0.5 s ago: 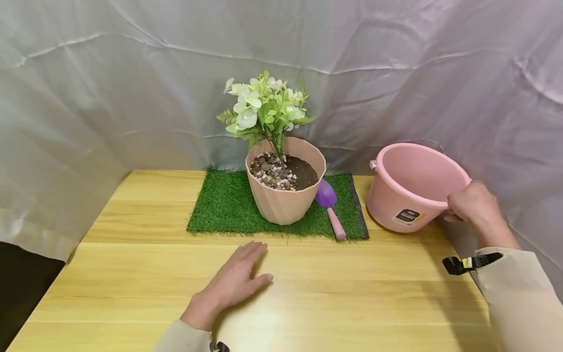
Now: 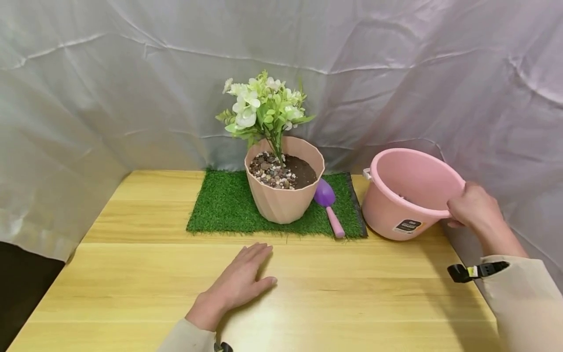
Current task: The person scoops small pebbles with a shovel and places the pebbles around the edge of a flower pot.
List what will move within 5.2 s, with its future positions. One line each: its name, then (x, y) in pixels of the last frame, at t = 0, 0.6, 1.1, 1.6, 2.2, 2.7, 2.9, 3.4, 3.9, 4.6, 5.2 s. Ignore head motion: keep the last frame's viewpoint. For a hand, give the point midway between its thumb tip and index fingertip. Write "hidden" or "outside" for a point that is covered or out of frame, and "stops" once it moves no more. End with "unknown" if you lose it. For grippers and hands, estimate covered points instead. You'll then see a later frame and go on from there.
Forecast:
pink plastic bucket: hidden (415, 215) (414, 233) (394, 261) (350, 268) (315, 271) (299, 271) (281, 265) (275, 259) stops
left hand: (276, 262) (275, 260) (272, 259) (268, 259) (257, 255) (245, 240) (240, 233) (237, 226) (235, 220) (237, 220) (244, 227)

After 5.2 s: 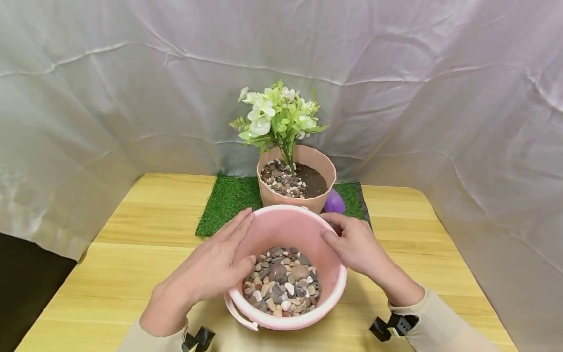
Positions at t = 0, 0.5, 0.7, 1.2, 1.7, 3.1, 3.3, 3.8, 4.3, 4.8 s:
purple shovel with pink handle: (335, 203) (335, 203) (335, 203) (335, 203) (335, 203) (346, 215) (349, 215) (371, 205) (346, 196) hidden
right hand: (320, 223) (340, 222) (352, 219) (349, 227) (347, 234) (360, 226) (364, 226) (393, 212) (393, 208) (338, 244)

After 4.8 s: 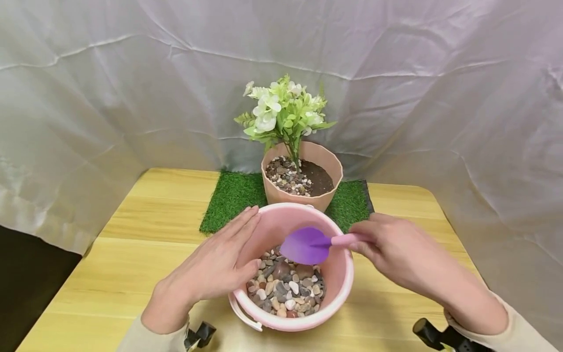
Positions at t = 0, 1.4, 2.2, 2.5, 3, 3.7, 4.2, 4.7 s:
purple shovel with pink handle: (325, 242) (301, 251) (297, 253) (296, 253) (285, 262) (294, 273) (300, 272) (304, 273)
large dark brown pebble: (281, 270) (273, 272) (272, 272) (271, 273) (257, 282) (256, 293) (256, 291) (258, 289)
right hand: (345, 245) (317, 248) (311, 249) (312, 249) (305, 256) (314, 266) (326, 262) (332, 260)

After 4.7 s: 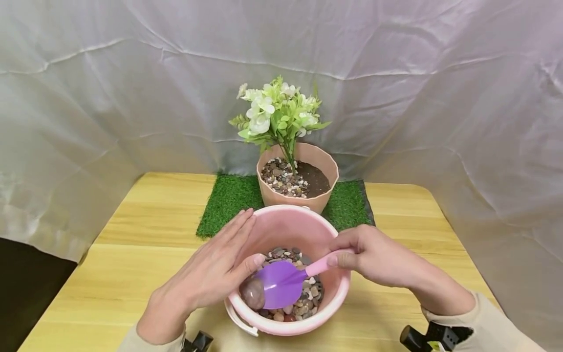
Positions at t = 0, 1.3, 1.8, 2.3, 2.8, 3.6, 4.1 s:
purple shovel with pink handle: (299, 276) (335, 226) (349, 185) (342, 167) (332, 163) (324, 170) (328, 173)
large dark brown pebble: (253, 292) (291, 221) (309, 176) (310, 157) (305, 157) (302, 164) (303, 168)
right hand: (327, 262) (373, 220) (383, 186) (368, 167) (354, 160) (347, 168) (347, 170)

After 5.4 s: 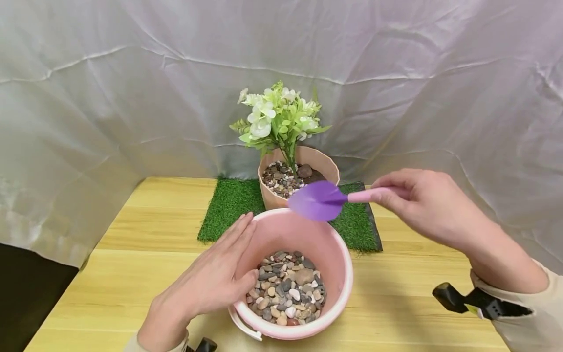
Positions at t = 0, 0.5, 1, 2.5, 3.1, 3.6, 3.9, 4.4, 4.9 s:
purple shovel with pink handle: (338, 198) (319, 240) (309, 256) (302, 257) (300, 261) (288, 271) (289, 272) (290, 267) (287, 272)
large tan pebble: (304, 277) (304, 277) (304, 277) (302, 278) (266, 285) (256, 296) (254, 298) (254, 300) (255, 294)
right hand: (368, 194) (337, 238) (325, 252) (320, 252) (316, 256) (309, 265) (305, 265) stops

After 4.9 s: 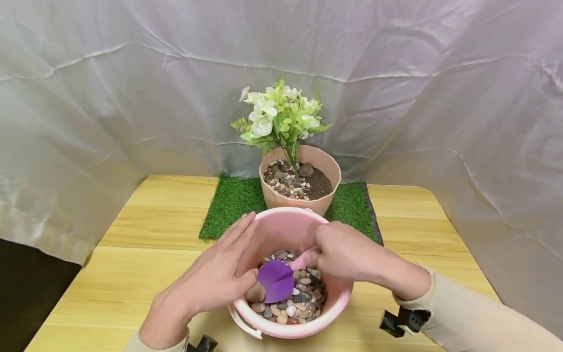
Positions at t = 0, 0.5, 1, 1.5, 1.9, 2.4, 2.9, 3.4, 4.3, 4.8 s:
purple shovel with pink handle: (288, 271) (289, 275) (303, 275) (316, 266) (325, 252) (339, 213) (347, 173) (341, 170) (334, 172) (340, 168)
large tan pebble: (255, 292) (256, 301) (267, 302) (279, 285) (284, 264) (298, 215) (314, 165) (311, 164) (307, 176) (310, 181)
right hand: (304, 262) (310, 264) (325, 260) (340, 252) (349, 241) (374, 206) (376, 173) (364, 169) (351, 173) (357, 169)

